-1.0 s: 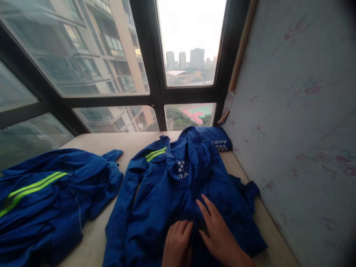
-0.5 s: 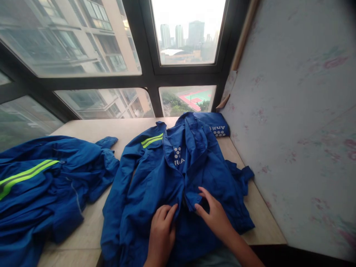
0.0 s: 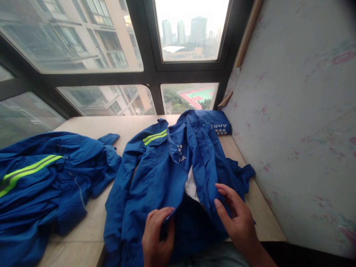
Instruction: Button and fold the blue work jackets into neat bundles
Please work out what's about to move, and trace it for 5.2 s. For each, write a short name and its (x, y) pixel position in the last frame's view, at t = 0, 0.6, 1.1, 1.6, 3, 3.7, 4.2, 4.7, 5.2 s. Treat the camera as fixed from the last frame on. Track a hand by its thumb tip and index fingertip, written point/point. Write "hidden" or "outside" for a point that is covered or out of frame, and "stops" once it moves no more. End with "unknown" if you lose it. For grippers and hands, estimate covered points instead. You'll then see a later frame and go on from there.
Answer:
left hand: (169, 219)/(172, 214) (190, 230)/(198, 218) (186, 230)/(197, 215) (194, 238)/(198, 228) (183, 211)/(187, 226) (188, 211)/(189, 221) (185, 212)/(186, 222) (194, 220)/(195, 220) (197, 219)/(200, 220)
right hand: (216, 200)/(213, 185) (217, 198)/(212, 194) (220, 220)/(209, 205) (217, 216)/(203, 211) (203, 216)/(200, 215) (201, 217)/(199, 215) (206, 213)/(206, 198) (204, 218)/(201, 202) (201, 216)/(195, 209)

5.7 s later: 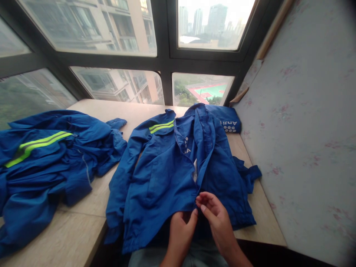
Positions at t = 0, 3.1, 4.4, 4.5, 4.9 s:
blue work jacket with yellow stripes: (186, 177) (186, 184) (182, 168) (180, 170) (180, 171)
right hand: (202, 204)/(200, 196) (229, 179)/(224, 176) (178, 122)/(177, 123) (178, 125)/(177, 126) (179, 126)/(178, 126)

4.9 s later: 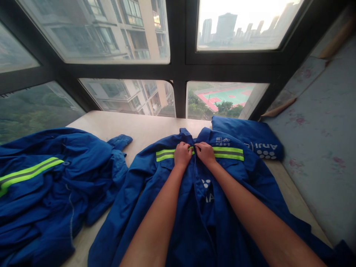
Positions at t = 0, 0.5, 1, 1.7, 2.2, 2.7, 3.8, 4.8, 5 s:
blue work jacket with yellow stripes: (199, 214) (198, 213) (199, 211) (198, 206) (204, 221) (209, 248) (213, 265) (202, 222) (205, 225)
left hand: (191, 148)/(191, 147) (191, 148)/(192, 149) (189, 147)/(191, 149) (179, 142)/(179, 139) (160, 149)/(162, 147) (174, 193)/(181, 182) (178, 169)/(180, 164) (167, 154)/(162, 155) (163, 141)/(163, 140)
right hand: (197, 146)/(194, 145) (193, 147)/(192, 149) (193, 150)/(191, 150) (212, 136)/(210, 134) (245, 141)/(242, 139) (241, 189)/(229, 180) (237, 166)/(229, 157) (227, 145)/(228, 146) (234, 138)/(235, 136)

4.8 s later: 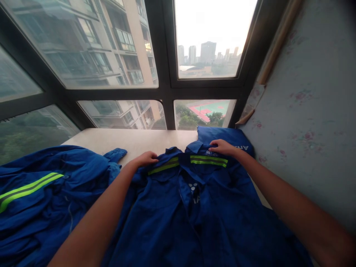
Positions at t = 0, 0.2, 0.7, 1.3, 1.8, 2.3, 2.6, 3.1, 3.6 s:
blue work jacket with yellow stripes: (192, 219) (192, 218) (189, 216) (188, 196) (191, 209) (192, 212) (194, 213) (191, 214) (191, 212)
left hand: (160, 161)/(156, 163) (156, 150)/(156, 149) (144, 146)/(151, 138) (170, 152)/(170, 153) (187, 205)/(188, 190) (188, 209)/(190, 190) (193, 216)/(198, 200) (195, 221)/(199, 205) (196, 178)/(196, 166)
right hand: (209, 150)/(210, 150) (211, 143)/(213, 142) (213, 132)/(206, 123) (190, 142)/(187, 138) (194, 199)/(194, 194) (202, 181)/(201, 184) (199, 181)/(199, 180) (189, 199)/(187, 197) (203, 182)/(201, 177)

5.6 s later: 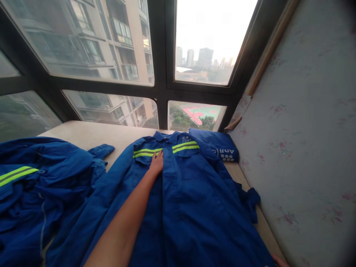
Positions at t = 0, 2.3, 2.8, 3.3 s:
blue work jacket with yellow stripes: (172, 204) (171, 225) (171, 223) (169, 241)

